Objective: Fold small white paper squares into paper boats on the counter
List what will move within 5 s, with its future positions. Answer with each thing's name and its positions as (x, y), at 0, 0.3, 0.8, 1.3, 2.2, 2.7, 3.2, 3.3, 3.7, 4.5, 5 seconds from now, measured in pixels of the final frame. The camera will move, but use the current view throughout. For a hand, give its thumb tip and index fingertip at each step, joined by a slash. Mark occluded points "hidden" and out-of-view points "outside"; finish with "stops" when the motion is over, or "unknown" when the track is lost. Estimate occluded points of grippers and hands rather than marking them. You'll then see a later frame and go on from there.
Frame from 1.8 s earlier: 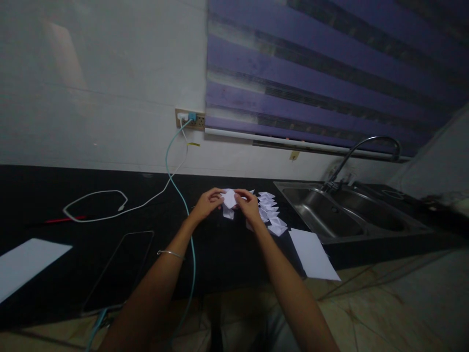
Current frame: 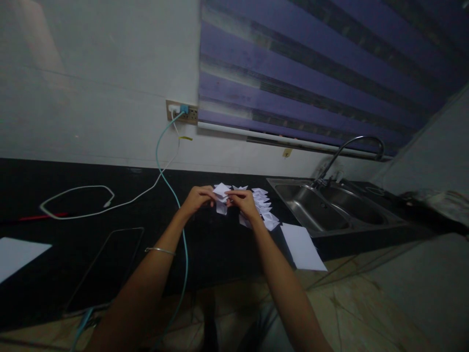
left hand: (216, 198)/(218, 200) (218, 196)/(215, 190) (217, 196)/(217, 196) (214, 198)/(217, 199) (225, 198)/(222, 203) (224, 197)/(224, 202) (223, 196)/(222, 205) (224, 196)/(222, 206) (221, 195)/(221, 195) (221, 194)/(220, 193) (219, 191)/(218, 189)
right hand: (229, 196)/(225, 193) (229, 193)/(227, 190) (230, 196)/(225, 194) (222, 198)/(229, 191) (224, 196)/(223, 200) (226, 198)/(224, 199) (222, 200)/(224, 205) (222, 199)/(223, 204) (225, 195)/(225, 200) (227, 194)/(224, 195) (230, 193)/(230, 191)

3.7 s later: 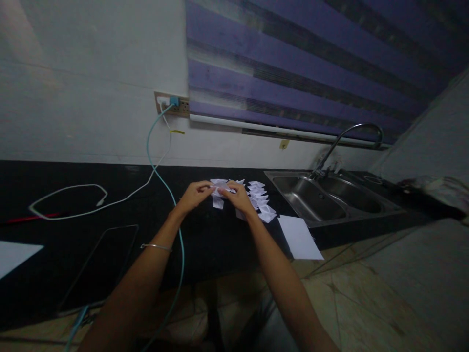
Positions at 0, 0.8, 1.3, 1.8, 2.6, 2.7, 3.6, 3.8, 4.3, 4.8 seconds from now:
left hand: (216, 189)/(216, 189) (215, 188)/(215, 187) (214, 185)/(212, 183) (215, 185)/(210, 186) (215, 186)/(208, 184) (215, 186)/(207, 184) (217, 187)/(214, 197) (213, 184)/(211, 195) (219, 194)/(211, 195) (218, 193)/(215, 187)
right hand: (219, 189)/(220, 194) (221, 188)/(219, 188) (224, 186)/(225, 184) (223, 188)/(223, 191) (220, 190)/(225, 183) (220, 189)/(224, 183) (217, 193)/(219, 198) (216, 194)/(217, 185) (213, 196)/(213, 191) (215, 195)/(214, 190)

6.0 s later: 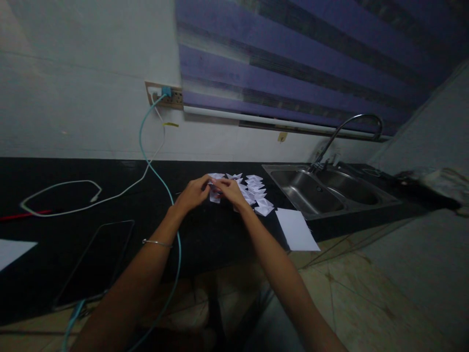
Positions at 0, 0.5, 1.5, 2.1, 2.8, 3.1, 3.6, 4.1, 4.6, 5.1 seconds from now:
left hand: (210, 186)/(215, 183) (211, 180)/(211, 181) (208, 176)/(206, 186) (202, 172)/(204, 176) (214, 176)/(211, 180) (215, 179)/(212, 190) (214, 180)/(211, 193) (214, 179)/(215, 198) (218, 189)/(214, 200) (220, 191)/(217, 196)
right hand: (213, 180)/(211, 185) (213, 187)/(216, 185) (219, 175)/(217, 178) (212, 178)/(214, 178) (215, 177)/(215, 178) (215, 179)/(215, 180) (221, 177)/(219, 175) (217, 186)/(216, 190) (218, 189)/(217, 185) (219, 191)/(219, 190)

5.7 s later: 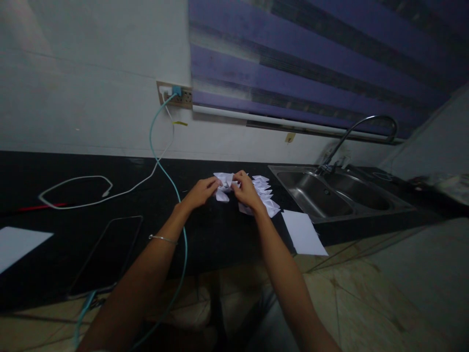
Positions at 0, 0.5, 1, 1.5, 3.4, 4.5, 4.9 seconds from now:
white folded paper boat: (226, 182) (235, 175) (226, 204) stops
left hand: (221, 184)/(222, 189) (220, 197)/(225, 193) (221, 197)/(220, 198) (221, 196)/(221, 196) (131, 235)/(113, 216) (90, 259)/(95, 227) (97, 261)/(96, 231)
right hand: (232, 185)/(231, 185) (235, 178)/(232, 176) (230, 205)/(225, 207) (228, 204)/(221, 208) (219, 217)/(215, 215) (217, 219)/(214, 219) (218, 219)/(214, 220)

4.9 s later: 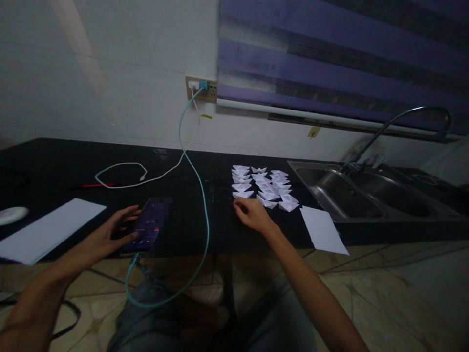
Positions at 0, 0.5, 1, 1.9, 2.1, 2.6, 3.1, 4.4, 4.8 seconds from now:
left hand: (140, 232)/(137, 208) (133, 234)/(136, 208) (142, 228)/(141, 209) (142, 232)/(141, 209) (146, 233)/(140, 210) (147, 225)/(141, 207) (158, 218)/(141, 204) (251, 253)/(250, 229) (248, 254)/(251, 230)
right hand: (238, 208)/(234, 208) (237, 208)/(234, 208) (237, 208)/(233, 208) (237, 208)/(234, 208) (236, 208)/(234, 208) (237, 209)/(234, 208) (237, 208)/(233, 208) (304, 245)/(306, 224) (323, 245)/(313, 237)

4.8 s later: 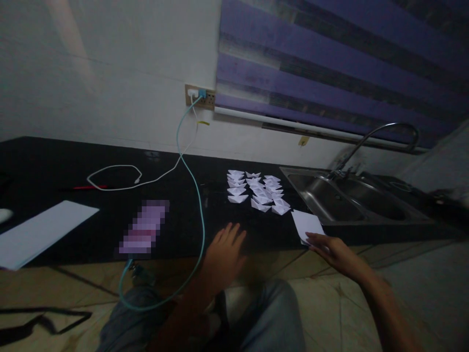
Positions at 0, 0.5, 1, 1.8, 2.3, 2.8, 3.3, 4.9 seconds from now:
small white paper sheet: (309, 228) (309, 228) (309, 228) (309, 228) (309, 228) (309, 228) (306, 231) (246, 310)
left hand: (242, 256)/(246, 232) (244, 255)/(246, 232) (245, 255)/(246, 232) (243, 255)/(246, 232) (242, 255)/(245, 232) (243, 255)/(246, 232) (243, 256)/(246, 233) (247, 321)/(244, 267)
right hand: (312, 246)/(304, 239) (311, 245)/(309, 244) (303, 233)/(312, 234) (301, 231)/(302, 224) (302, 232)/(301, 223) (308, 250)/(301, 225) (312, 244)/(315, 247) (250, 286)/(248, 283)

